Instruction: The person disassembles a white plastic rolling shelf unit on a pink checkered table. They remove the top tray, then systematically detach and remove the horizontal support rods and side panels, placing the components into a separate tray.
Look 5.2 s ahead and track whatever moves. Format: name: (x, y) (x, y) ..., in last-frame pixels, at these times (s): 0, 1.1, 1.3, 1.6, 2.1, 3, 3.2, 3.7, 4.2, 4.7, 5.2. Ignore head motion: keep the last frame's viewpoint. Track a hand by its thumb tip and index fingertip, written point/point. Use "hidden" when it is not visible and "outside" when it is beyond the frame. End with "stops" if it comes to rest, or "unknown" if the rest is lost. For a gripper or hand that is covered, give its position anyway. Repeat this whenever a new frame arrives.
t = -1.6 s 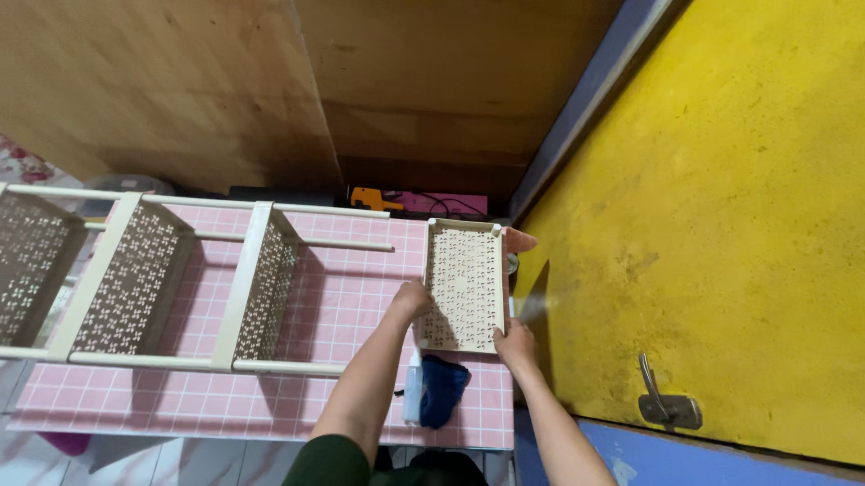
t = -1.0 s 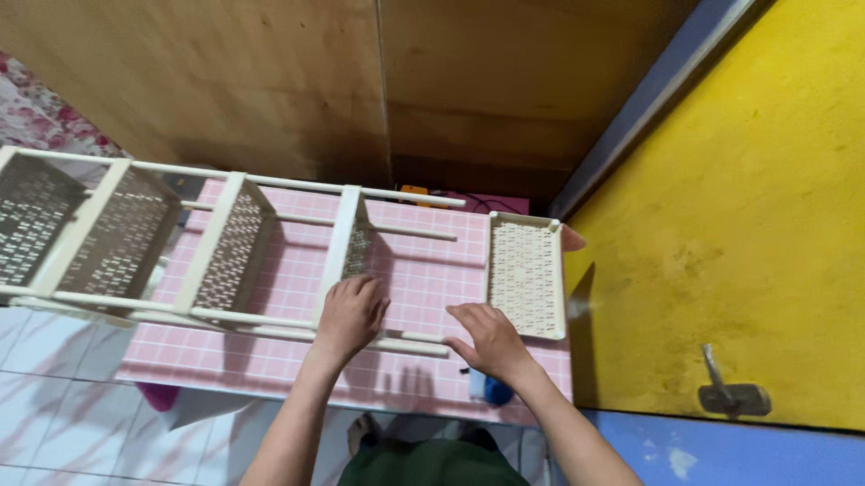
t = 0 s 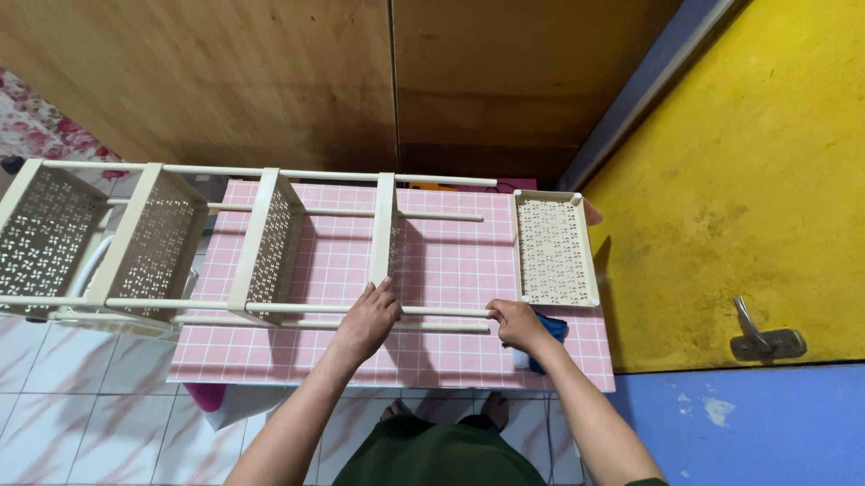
white plastic rod: (446, 312) (442, 316) (441, 319) (439, 316) (449, 320) (493, 275) (528, 262) (549, 225) (526, 252) stops
left hand: (386, 314)/(394, 315) (386, 319)/(391, 314) (385, 320)/(389, 313) (385, 320)/(388, 315) (385, 321)/(389, 315) (439, 326)/(435, 297) (511, 314)/(500, 301) (545, 283)/(539, 286) (517, 285)/(510, 282) (516, 288)/(512, 281) (450, 187)/(443, 180)
right hand: (493, 314)/(489, 314) (452, 324)/(473, 318) (450, 322)/(475, 334) (452, 319)/(471, 319) (444, 316)/(460, 330) (502, 300)/(492, 290) (529, 273)/(522, 263) (542, 238)/(541, 231) (519, 256)/(522, 255) (513, 257)/(516, 256) (497, 194)/(505, 176)

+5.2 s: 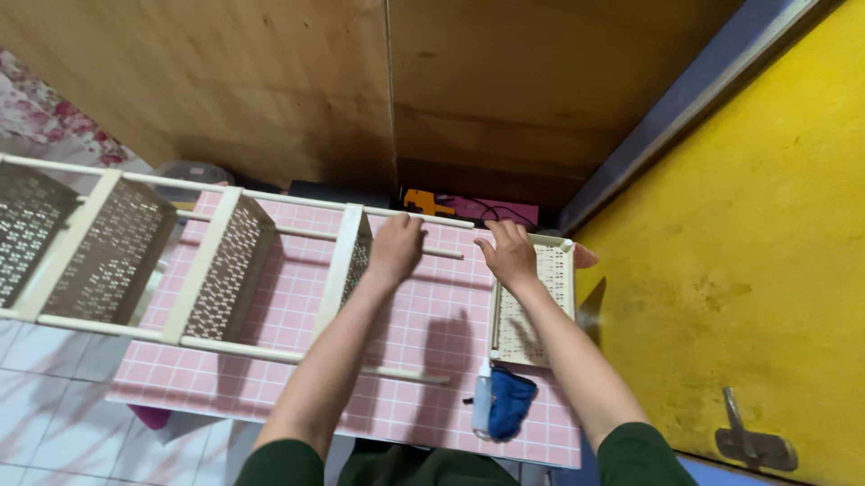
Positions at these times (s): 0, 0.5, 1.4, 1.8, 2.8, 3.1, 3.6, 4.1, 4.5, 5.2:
white plastic rod: (422, 217) (422, 222) (425, 218) (428, 215) (462, 239) (485, 262) (511, 306) (505, 304) stops
left hand: (425, 231)/(419, 223) (388, 223)/(391, 218) (387, 215)/(387, 212) (390, 210)/(385, 210) (464, 241)/(465, 247) (488, 261)/(485, 271) (484, 336)/(481, 325) (489, 348)/(487, 336) (462, 354)/(459, 336) (140, 344)/(89, 355)
right hand: (477, 242)/(489, 224) (443, 240)/(445, 220) (430, 222)/(443, 215) (412, 220)/(442, 227) (465, 253)/(458, 251) (483, 302)/(483, 301) (504, 327)/(511, 332) (498, 330)/(505, 326) (486, 324)/(497, 314) (336, 383)/(351, 357)

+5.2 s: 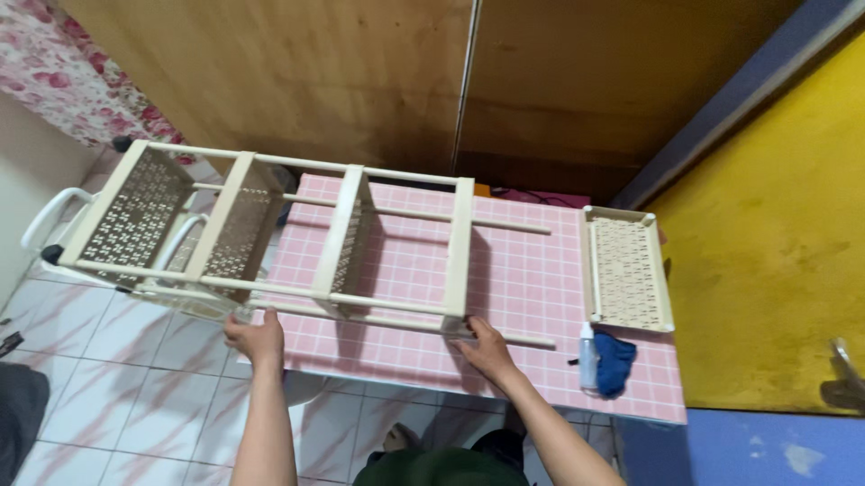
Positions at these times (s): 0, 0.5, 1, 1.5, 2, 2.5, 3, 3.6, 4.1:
white plastic rolling shelf unit: (284, 240) (288, 234) (280, 221) (279, 223) (291, 221) (294, 220) (281, 220) (281, 225) (268, 228)
white plastic rod: (514, 339) (514, 339) (514, 339) (514, 339) (514, 339) (514, 339) (514, 339) (583, 283) (576, 269)
left hand: (269, 308)/(226, 317) (234, 283)/(208, 274) (194, 238)/(171, 224) (195, 181)/(177, 166) (215, 174)/(201, 161) (226, 167)/(197, 147) (446, 271)/(436, 233) (494, 271)/(496, 257) (514, 274)/(506, 256)
right hand: (455, 341)/(464, 319) (465, 332)/(465, 320) (483, 284)/(484, 280) (501, 214)/(496, 211) (502, 213)/(497, 213) (501, 213)/(508, 216) (498, 262)/(509, 234) (508, 278)/(508, 249) (547, 265)/(548, 255)

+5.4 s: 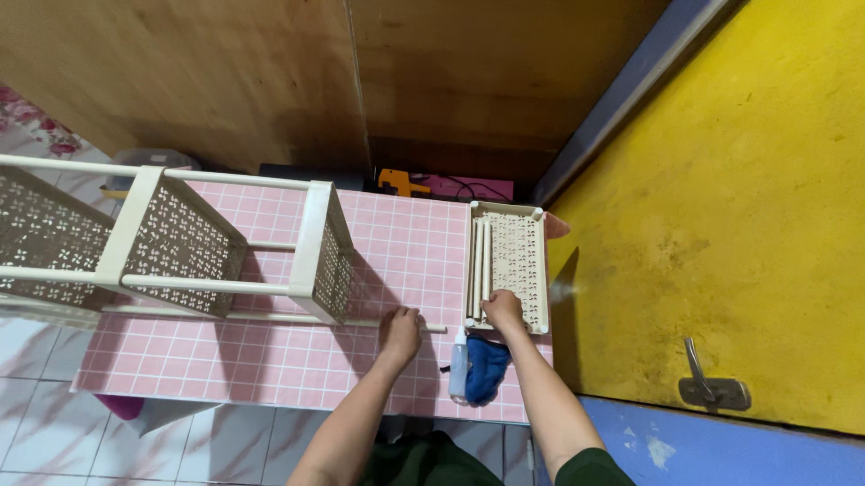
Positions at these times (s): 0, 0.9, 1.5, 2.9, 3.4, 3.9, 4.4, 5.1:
white plastic rod: (397, 325) (391, 324) (383, 331) (407, 296) (497, 281) (521, 269) (493, 263) (495, 265)
left hand: (415, 320)/(419, 316) (376, 334)/(373, 319) (359, 329)/(355, 323) (379, 321)/(375, 289) (434, 317)/(429, 296) (472, 292)/(466, 287) (470, 289)/(468, 284) (470, 293)/(462, 264)
right hand: (481, 303)/(488, 304) (412, 329)/(412, 310) (412, 336)/(403, 325) (423, 318)/(427, 315) (489, 292)/(493, 295) (511, 280)/(519, 283) (489, 278)/(495, 274) (488, 269)/(498, 260)

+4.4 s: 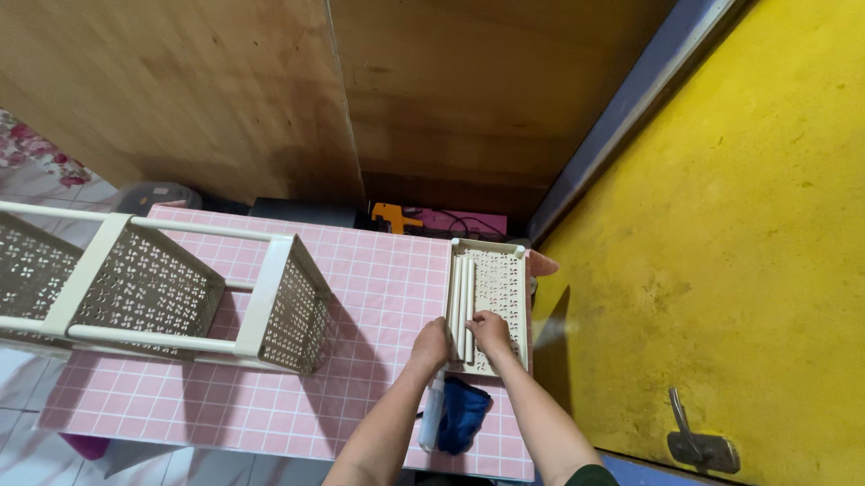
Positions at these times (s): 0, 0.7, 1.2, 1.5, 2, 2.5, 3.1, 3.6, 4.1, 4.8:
white plastic rolling shelf unit: (41, 283) (41, 283) (41, 283) (51, 285) (61, 286) (58, 280) (67, 278) (68, 283) (143, 259) (138, 262)
left hand: (445, 334)/(443, 329) (439, 341)/(432, 310) (282, 372)/(270, 345) (257, 357)/(244, 344) (254, 353)/(242, 345) (252, 309)/(250, 302) (289, 237)/(294, 231) (83, 325)/(49, 313) (53, 323)/(24, 313) outside
right hand: (466, 323)/(473, 318) (464, 314)/(475, 305) (359, 342)/(366, 327) (294, 344)/(302, 326) (277, 344)/(284, 338) (292, 331)/(293, 329) (294, 294)/(296, 292) (285, 381)/(295, 346) (306, 361)/(327, 346) (308, 328)/(328, 314)

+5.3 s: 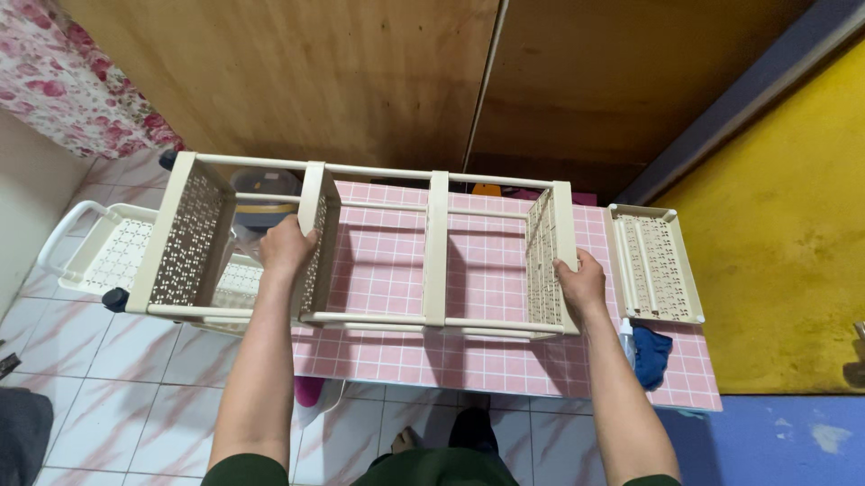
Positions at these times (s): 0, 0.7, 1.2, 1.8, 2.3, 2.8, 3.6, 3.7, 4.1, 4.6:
white plastic rolling shelf unit: (372, 250) (375, 257) (379, 262) (394, 264) (401, 267) (379, 266) (378, 265) (381, 263) (401, 263) (375, 257)
left hand: (317, 232)/(302, 224) (323, 239)/(306, 235) (535, 327)/(524, 305) (564, 344)/(547, 337) (567, 352)/(554, 334) (533, 365)/(525, 344) (531, 360)/(525, 345) (529, 363)/(524, 345) (556, 324)/(541, 327) (541, 213)/(540, 203)
right hand: (556, 262)/(564, 251) (550, 271)/(557, 262) (565, 306)/(561, 311) (561, 310)/(564, 326) (566, 313)/(565, 326) (543, 354)/(540, 349) (549, 359)/(546, 353) (548, 360)/(546, 352) (589, 311)/(584, 302) (564, 214)/(561, 220)

